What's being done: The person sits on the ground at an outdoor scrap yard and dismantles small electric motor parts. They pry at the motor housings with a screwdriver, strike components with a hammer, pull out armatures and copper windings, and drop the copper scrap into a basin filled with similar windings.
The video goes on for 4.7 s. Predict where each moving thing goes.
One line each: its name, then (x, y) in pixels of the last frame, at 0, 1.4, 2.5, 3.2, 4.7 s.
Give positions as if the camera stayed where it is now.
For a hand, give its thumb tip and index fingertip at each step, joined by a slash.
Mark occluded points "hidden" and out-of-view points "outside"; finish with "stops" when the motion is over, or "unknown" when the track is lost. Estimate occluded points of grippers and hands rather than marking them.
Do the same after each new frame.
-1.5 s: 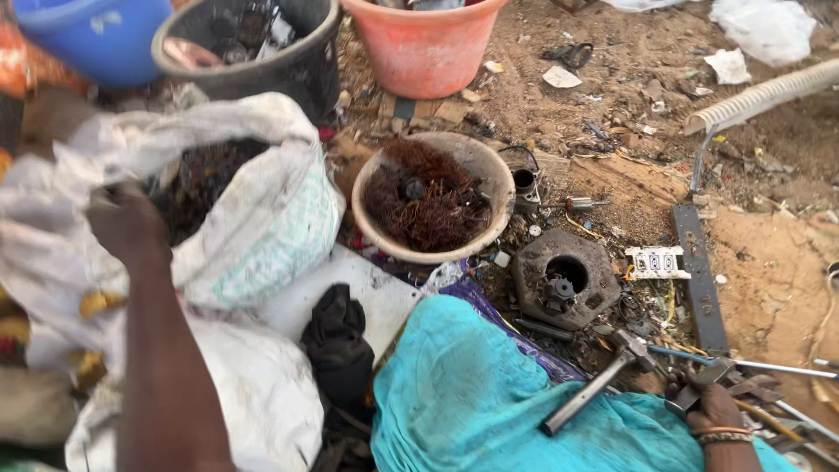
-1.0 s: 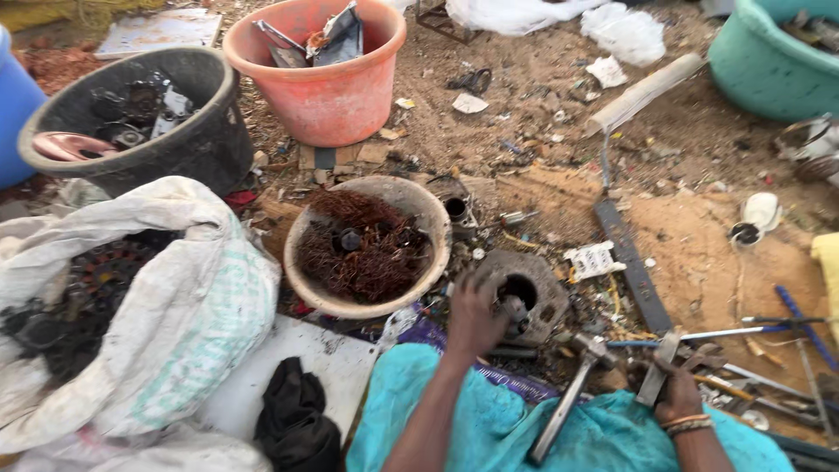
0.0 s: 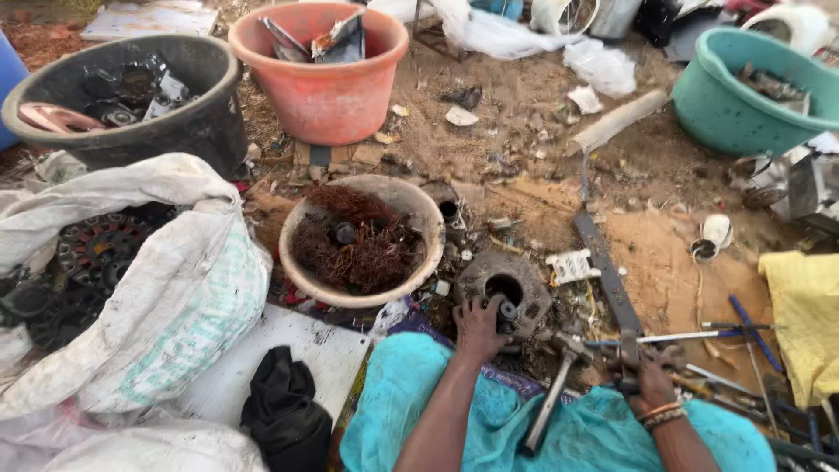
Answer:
flat steel chisel: (629, 357) (564, 322) (548, 318) (547, 321) (550, 326)
left hand: (515, 339)/(504, 289) (530, 351)/(522, 288) (532, 347)/(529, 283) (528, 350)/(527, 292) (547, 333)/(549, 324)
right hand: (624, 326)/(608, 321) (570, 323)/(584, 303) (546, 325)/(549, 301) (550, 330)/(553, 310) (546, 332)/(549, 315)

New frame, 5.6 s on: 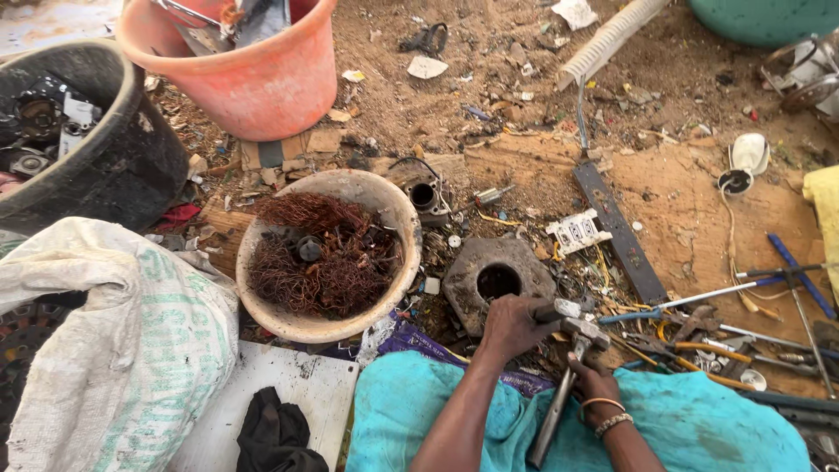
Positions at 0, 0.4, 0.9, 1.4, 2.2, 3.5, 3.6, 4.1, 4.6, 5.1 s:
steel-handled hammer: (565, 387) (594, 381) (639, 335) (618, 334) (609, 337) (670, 360) (783, 309) (670, 381) (607, 409) (573, 414)
flat steel chisel: (551, 312) (553, 311) (558, 309) (559, 309) (555, 312) (561, 312) (564, 310) (553, 305) (506, 293) (563, 339)
left hand: (558, 325)/(552, 317) (561, 325)/(559, 314) (561, 324)/(558, 312) (563, 322)/(558, 313) (562, 325)/(562, 309) (568, 321)/(560, 309) (567, 322)/(555, 310) (560, 322)/(548, 305) (546, 299)/(539, 310) (572, 360)/(574, 340)
right hand: (556, 328)/(557, 334) (562, 327)/(560, 338) (630, 348)/(628, 326) (607, 359)/(633, 328) (603, 366)/(626, 329) (653, 371)/(668, 356) (704, 368)/(721, 354) (633, 392)/(648, 373) (574, 378)/(581, 375) (569, 355)/(594, 312)

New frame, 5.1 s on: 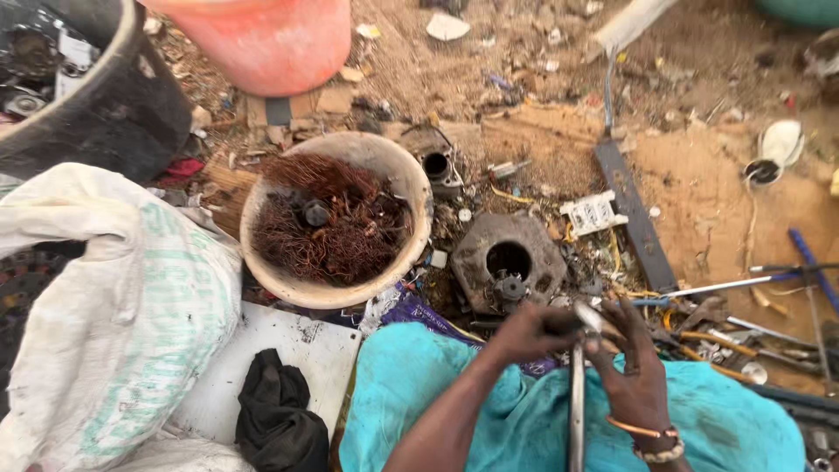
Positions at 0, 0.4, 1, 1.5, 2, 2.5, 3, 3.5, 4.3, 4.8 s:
flat steel chisel: (572, 320) (598, 350) (640, 404) outside (561, 394) (591, 398) (663, 379) (597, 387) (562, 318) (547, 311)
small motor part with copper windings: (511, 288) (514, 289) (517, 289) (511, 294) (511, 294) (511, 294) (513, 292) (515, 310) (516, 308) (520, 297)
left hand: (578, 341)/(581, 322) (553, 342)/(552, 290) (528, 308)/(516, 252) (462, 261)/(449, 231) (427, 262)/(449, 236) (468, 260)/(468, 241) (536, 303)/(513, 260) (521, 313)/(530, 268) (519, 321)/(538, 290) (521, 323)/(540, 299)
right hand: (578, 337)/(608, 296) (616, 366)/(630, 347) (660, 426)/(681, 406) outside (572, 405)/(586, 383) (605, 408)/(622, 385) (679, 394)/(700, 384) (612, 398)/(625, 377) (580, 327)/(587, 310) (555, 322)/(563, 299)

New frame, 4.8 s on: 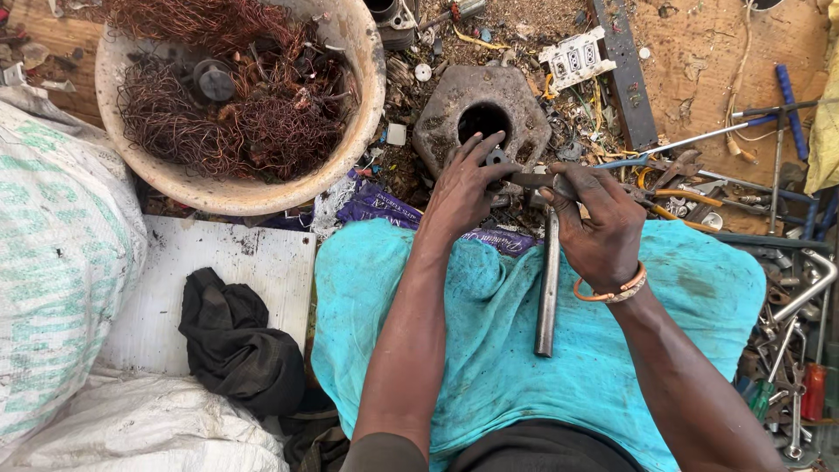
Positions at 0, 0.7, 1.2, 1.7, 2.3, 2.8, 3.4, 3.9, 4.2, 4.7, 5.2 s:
steel-handled hammer: (549, 269) (549, 269) (549, 269) (548, 272) (661, 201) (786, 199) (660, 237) (623, 238) (583, 252) (590, 249) (571, 253)
flat steel chisel: (537, 181) (534, 182) (544, 187) (538, 187) (540, 168) (546, 167) (547, 173) (460, 174) (404, 161) (399, 175) (394, 190)
left hand: (494, 196)/(516, 167) (496, 197)/(516, 173) (536, 203)/(548, 168) (532, 195)/(528, 186) (541, 183)/(530, 178) (544, 182)/(540, 172) (547, 186)/(547, 178) (516, 157)/(511, 156) (414, 176)/(389, 179) (475, 181)/(446, 131) (493, 195)/(478, 128)
right hand: (545, 192)/(558, 164) (543, 194)/(556, 168) (545, 197)/(554, 173) (541, 197)/(562, 185) (629, 218)/(650, 174) (674, 231)/(722, 186) (615, 240)/(637, 211) (601, 192)/(604, 192) (557, 219)/(568, 197) (550, 202)/(575, 161) (542, 230)/(585, 186)

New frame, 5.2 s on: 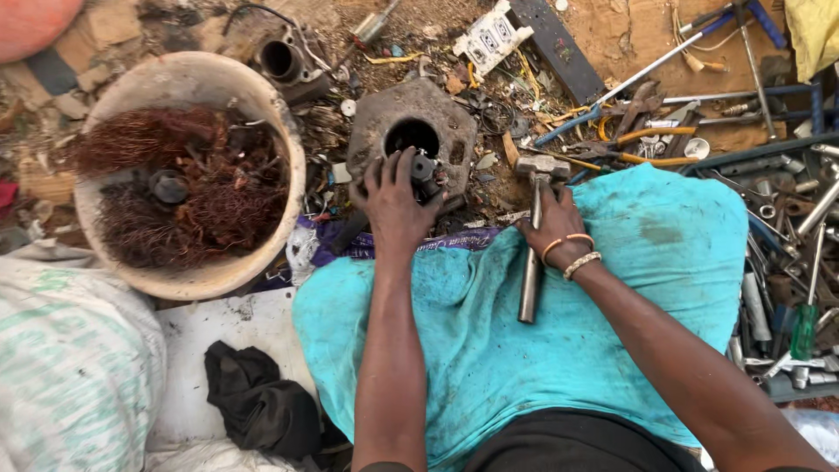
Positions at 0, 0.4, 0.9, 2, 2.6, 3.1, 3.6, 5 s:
small motor part with copper windings: (421, 176) (382, 167) (342, 187) (168, 266) (177, 262) (197, 244) (183, 252) (188, 227)
yellow and green screwdriver: hidden hidden hidden (328, 228) (305, 244) (306, 215) (318, 196) (311, 169)
left hand: (450, 198)/(410, 143) (419, 180)/(357, 149) (307, 180)/(317, 155) (169, 246)/(177, 249) (196, 235)/(195, 243) (218, 222)/(211, 227) (215, 235)/(202, 233) (219, 217)/(210, 208)
right hand: (505, 217)/(536, 161) (507, 219)/(528, 170) (574, 155)/(577, 135) (364, 265)/(351, 230) (335, 273)/(316, 243) (365, 237)/(312, 214) (354, 208)/(319, 191) (347, 181)/(309, 165)

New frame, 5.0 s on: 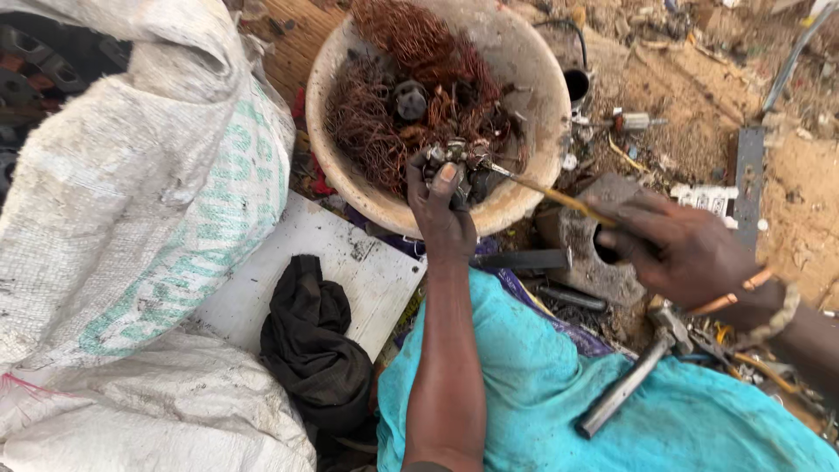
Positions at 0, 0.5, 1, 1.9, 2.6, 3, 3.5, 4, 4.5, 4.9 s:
small motor part with copper windings: (454, 169) (444, 174) (441, 178) (429, 181) (435, 177) (431, 174) (430, 176) (420, 175) stops
yellow and green screwdriver: (583, 210) (567, 219) (544, 220) (555, 377) (566, 357) (601, 358) (546, 129) (544, 209) (508, 237) (478, 243)
left hand: (452, 173)/(432, 152) (446, 172)/(429, 160) (441, 169)/(427, 170) (410, 180)/(399, 164) (418, 159)/(410, 152) (413, 157)/(409, 152) (422, 147)/(403, 142) (423, 149)/(399, 145) (427, 159)/(399, 153) (428, 161)/(400, 160)
right hand: (612, 245)/(585, 205) (589, 256)/(576, 220) (560, 252)/(551, 223) (537, 409)/(544, 397) (533, 394)/(551, 385) (573, 387)/(577, 377) (528, 166)/(527, 148) (549, 252)/(547, 210) (536, 270)/(523, 235) (503, 263)/(483, 237)

